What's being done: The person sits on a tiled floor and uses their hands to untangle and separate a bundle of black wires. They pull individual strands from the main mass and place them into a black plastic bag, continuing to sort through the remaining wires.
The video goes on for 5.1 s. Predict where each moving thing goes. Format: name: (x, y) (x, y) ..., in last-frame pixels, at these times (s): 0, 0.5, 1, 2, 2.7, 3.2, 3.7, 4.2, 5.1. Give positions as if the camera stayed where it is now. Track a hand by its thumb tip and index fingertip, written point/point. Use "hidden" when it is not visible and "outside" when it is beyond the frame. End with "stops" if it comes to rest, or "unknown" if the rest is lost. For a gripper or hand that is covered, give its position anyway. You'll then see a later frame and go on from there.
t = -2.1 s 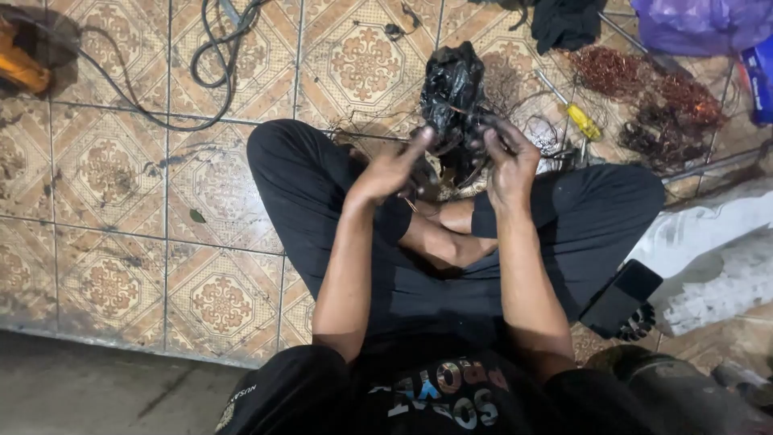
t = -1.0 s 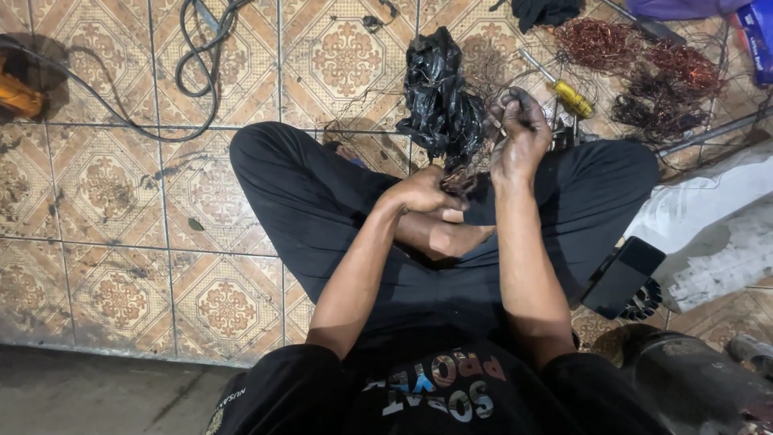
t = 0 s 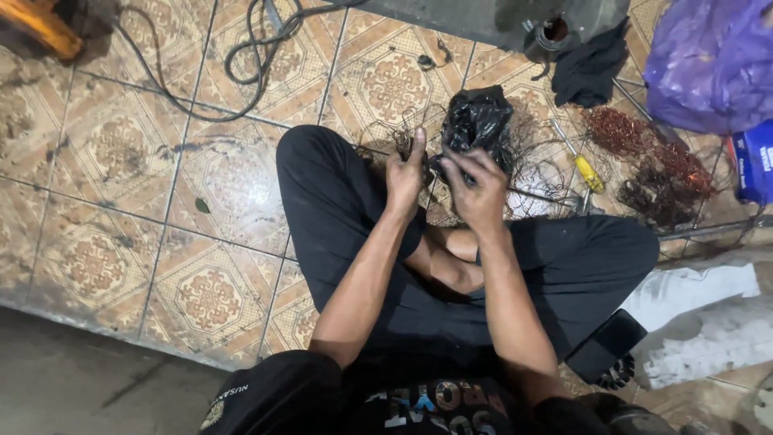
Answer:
black plastic bag: (478, 127) (441, 127) (440, 124) (446, 124) (464, 131) (466, 140) (467, 144) (482, 143) (459, 148)
tangled bundle of dark copper wire: (405, 139) (367, 132) (362, 132) (435, 150) (474, 171) (480, 178) (466, 201) (436, 153) (428, 143)
left hand: (425, 135)/(427, 162) (373, 115)/(382, 140) (376, 117)/(375, 139) (448, 168)/(436, 174) (484, 182)/(465, 208) (486, 183)/(476, 204) (477, 222)/(450, 233) (449, 148)/(448, 178) (426, 148)/(434, 182)
right hand: (444, 163)/(444, 158) (435, 143)/(437, 140) (428, 138)/(435, 119) (469, 162)/(445, 114) (499, 135)/(492, 166) (509, 146)/(494, 152) (497, 156)/(498, 142) (528, 154)/(534, 156) (476, 170)/(478, 154)

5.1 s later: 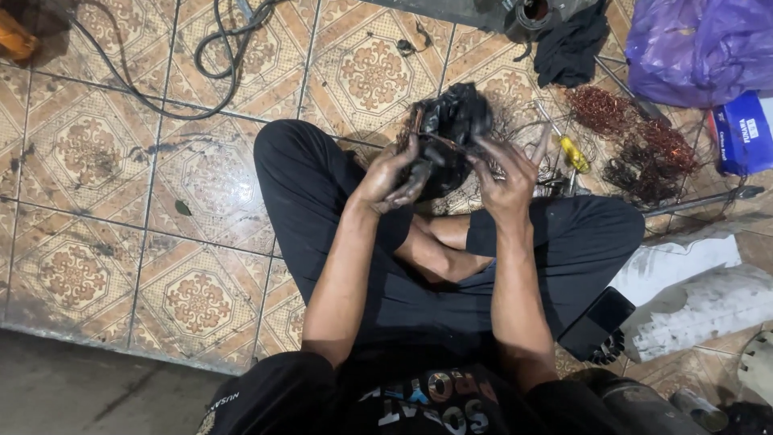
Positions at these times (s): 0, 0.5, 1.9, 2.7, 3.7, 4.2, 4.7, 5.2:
black plastic bag: (449, 135) (442, 139) (445, 183) (450, 157) stops
tangled bundle of dark copper wire: (417, 130) (413, 131) (426, 138) (488, 141) (331, 119) (378, 107) (472, 151) (466, 156)
left hand: (415, 136)/(424, 171) (424, 134)/(435, 152) (454, 141)/(439, 150) (479, 136)/(483, 186) (304, 109)/(351, 135) (339, 81)/(383, 126) (462, 145)/(450, 192) (450, 150)/(449, 186)
right hand: (467, 156)/(468, 139) (448, 157)/(446, 147) (459, 155)/(460, 138) (498, 123)/(501, 118) (474, 145)/(476, 139) (460, 185)/(465, 185) (465, 180)/(469, 174) (511, 153)/(517, 127)

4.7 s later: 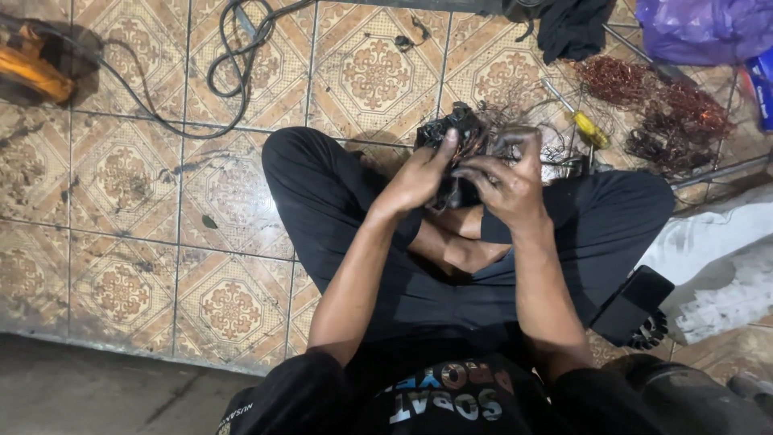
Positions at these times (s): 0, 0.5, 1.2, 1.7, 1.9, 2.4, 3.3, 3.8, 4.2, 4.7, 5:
tangled bundle of dark copper wire: (469, 139) (466, 145) (476, 184) (489, 188) (485, 179) (433, 159) (411, 127) (434, 126) (444, 127) (467, 143) (519, 170)
left hand: (458, 134)/(453, 183) (447, 140)/(454, 177) (462, 177)/(451, 221) (483, 190)/(445, 221) (480, 187)/(459, 219) (443, 145)/(451, 175) (368, 107)/(411, 142) (446, 116)/(446, 139) (470, 120)/(466, 137) (460, 178)/(459, 184) (501, 164)/(498, 201)
right hand: (464, 168)/(468, 162) (508, 136)/(513, 109) (580, 123)/(580, 123) (573, 132)/(595, 132) (587, 116)/(596, 121) (505, 164)/(511, 156) (455, 176)/(458, 176) (458, 168)/(453, 159) (462, 165)/(470, 160) (564, 132)/(558, 127) (549, 136)/(523, 151)

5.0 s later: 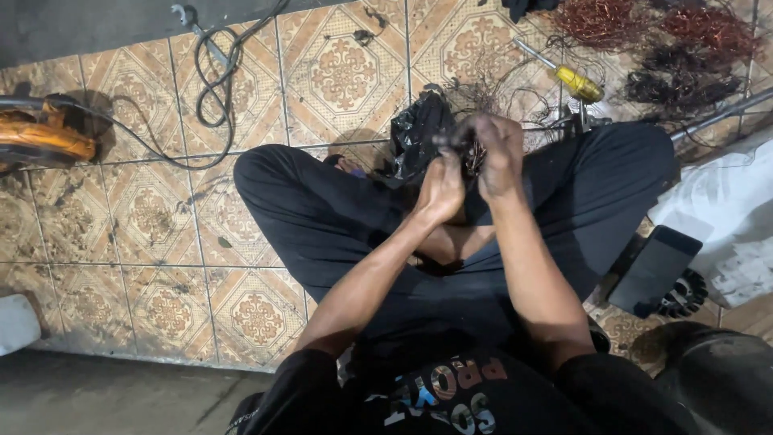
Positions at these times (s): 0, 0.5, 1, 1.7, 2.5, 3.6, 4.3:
tangled bundle of dark copper wire: (469, 150) (474, 146) (475, 136) (462, 165) (472, 144) (454, 132) (474, 114)
left hand: (454, 146)/(467, 182) (462, 157)/(469, 191) (472, 154)/(455, 188) (467, 190)/(445, 181) (456, 142)/(450, 188) (477, 149)/(462, 170) (482, 163)/(470, 176)
right hand: (477, 111)/(460, 131) (518, 87)/(493, 138) (500, 90)/(466, 134) (526, 94)/(495, 140) (519, 78)/(494, 127) (463, 110)/(474, 80) (482, 87)/(474, 130)

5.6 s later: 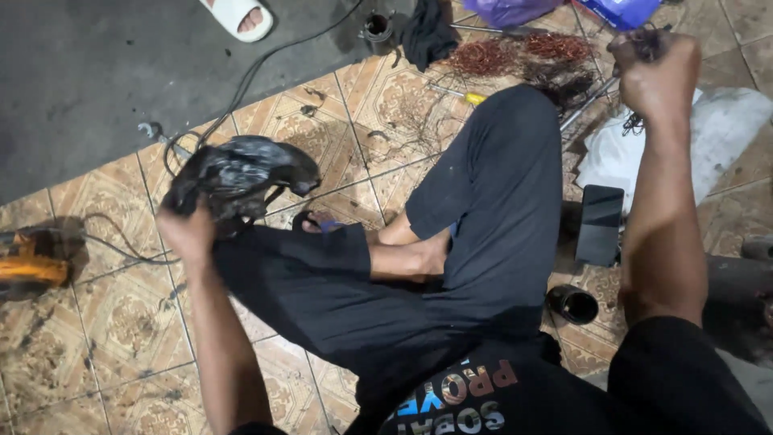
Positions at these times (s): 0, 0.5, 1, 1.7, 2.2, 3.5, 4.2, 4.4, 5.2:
black plastic bag: (239, 179) (234, 236) stops
tangled bundle of dark copper wire: (643, 51) (633, 60) (628, 21) (356, 109) (588, 83) (376, 140) (497, 48) (526, 42) hidden
left hand: (206, 195)/(186, 188) (120, 256)/(117, 266) (76, 206)/(75, 208) (283, 124)/(284, 126) (225, 188)/(223, 178) (332, 171)/(330, 169) (363, 215)/(364, 200) (343, 195)/(347, 183) (271, 164)/(269, 156)
right hand: (617, 41)/(625, 54) (617, 39)/(618, 65) outside (346, 129)/(339, 113) (611, 35)/(609, 63) (367, 145)/(365, 129) (473, 36)/(471, 28) (494, 28)/outside (387, 143)/(386, 145)

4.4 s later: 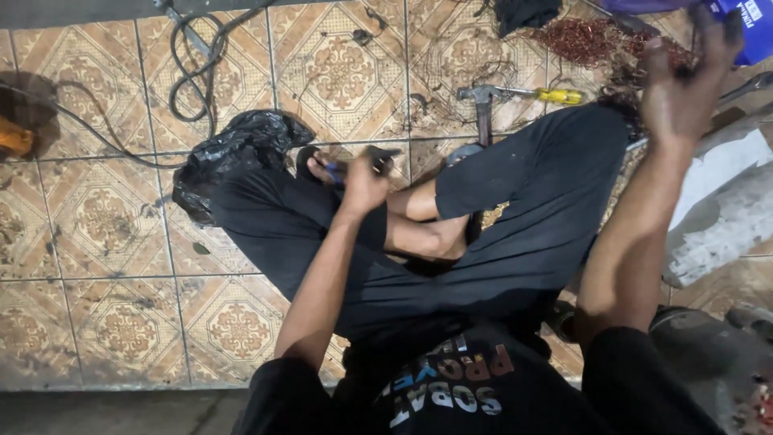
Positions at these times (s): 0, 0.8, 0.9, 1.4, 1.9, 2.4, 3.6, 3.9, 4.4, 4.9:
thin dark wire strand: hidden (390, 125) (384, 124) (396, 117) (416, 129) (422, 142) (389, 139) (402, 126) (395, 116) (382, 77)
left hand: (386, 161)/(394, 149) (333, 117)/(335, 108) (313, 108)/(315, 102) (348, 114)/(354, 105) (394, 141)/(402, 135) (396, 162)/(406, 153) (359, 113)/(342, 91) (353, 96)/(291, 71) (346, 77)/(335, 69) (289, 0)/outside
right hand: (653, 39)/(690, 3) (455, 119)/(450, 120) (453, 121)/(450, 121) (457, 113)/(459, 111) (435, 130)/(442, 106) (450, 123)/(456, 101) (434, 141)/(435, 128) (454, 142)/(454, 122) (462, 135)/(464, 120) (455, 129)/(454, 109)

